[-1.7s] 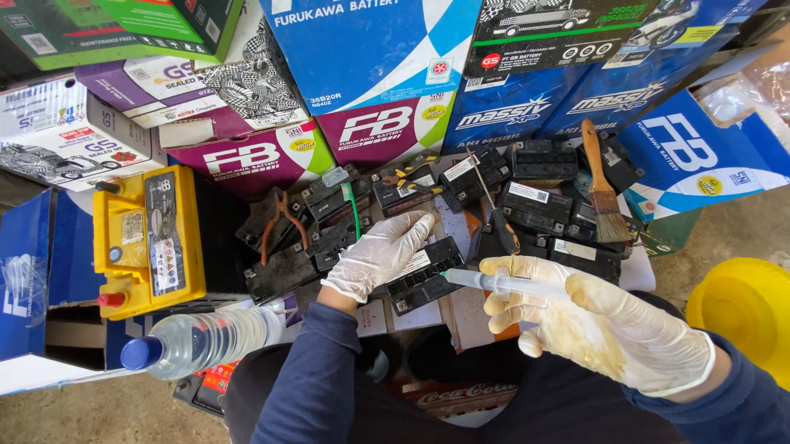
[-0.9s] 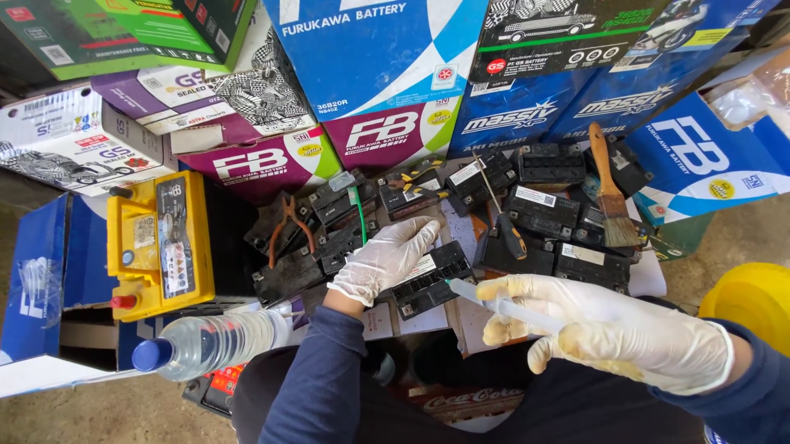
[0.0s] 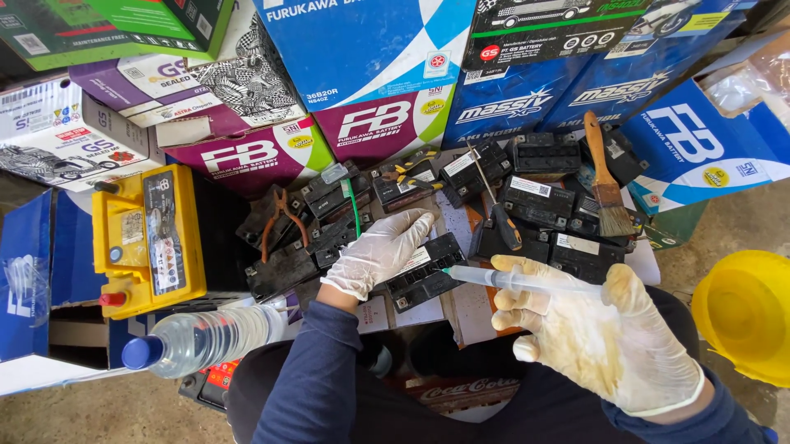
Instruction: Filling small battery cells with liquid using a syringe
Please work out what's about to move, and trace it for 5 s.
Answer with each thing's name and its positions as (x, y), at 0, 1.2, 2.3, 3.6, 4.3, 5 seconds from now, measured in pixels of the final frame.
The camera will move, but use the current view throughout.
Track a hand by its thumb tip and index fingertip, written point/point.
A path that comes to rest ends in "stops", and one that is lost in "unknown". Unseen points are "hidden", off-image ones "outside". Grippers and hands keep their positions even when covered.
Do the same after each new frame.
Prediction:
clear plastic syringe with green tip: (509, 281) (507, 281) (502, 280) (486, 279) (520, 281) (515, 277)
right hand: (627, 266)/(497, 267) (602, 267)/(492, 264) (586, 268)/(484, 265) (558, 264)/(465, 262) (579, 230)/(486, 237) (613, 263)/(491, 262)

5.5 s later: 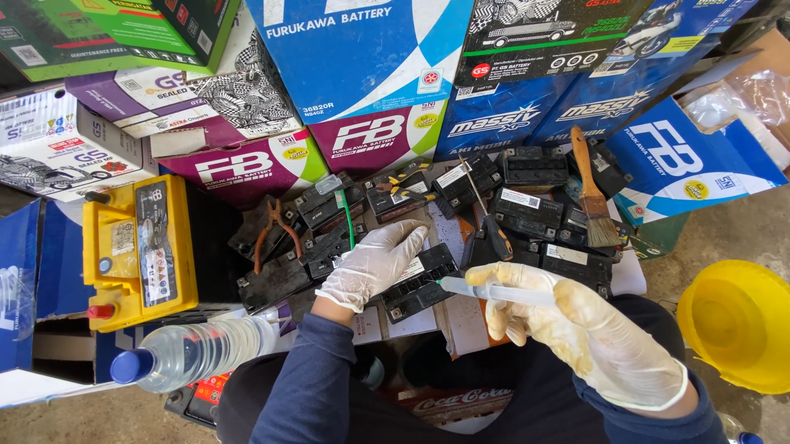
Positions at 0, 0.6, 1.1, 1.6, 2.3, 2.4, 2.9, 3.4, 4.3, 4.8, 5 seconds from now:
clear plastic syringe with green tip: (494, 292) (484, 280) stops
right hand: (570, 265)/(468, 273) (544, 257)/(465, 269) (548, 254)/(460, 269) (529, 285)/(463, 273) (535, 280)/(464, 276) (537, 276)/(465, 275) (557, 263)/(467, 274) (553, 268)/(469, 271) (549, 268)/(470, 272) (543, 261)/(469, 269) (541, 257)/(468, 269)

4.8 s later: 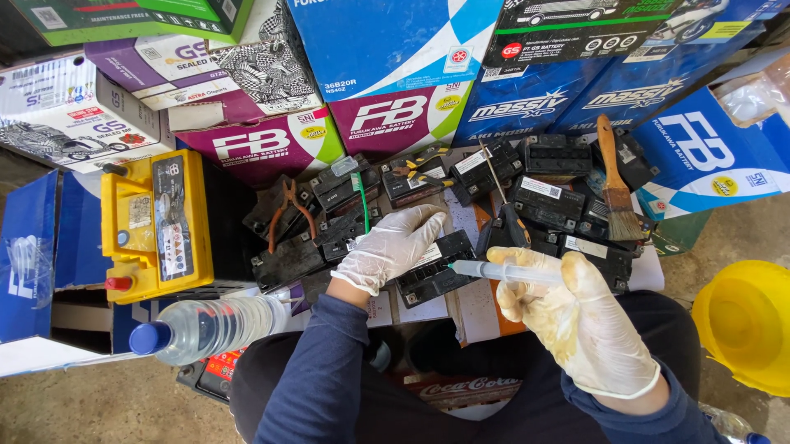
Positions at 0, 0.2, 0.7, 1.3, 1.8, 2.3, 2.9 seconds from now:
right hand: (573, 251)/(491, 257) (571, 247)/(490, 257) (570, 247)/(491, 255) (561, 248)/(491, 257) (542, 272)/(476, 267) (536, 276)/(483, 262) (536, 253)/(484, 257)

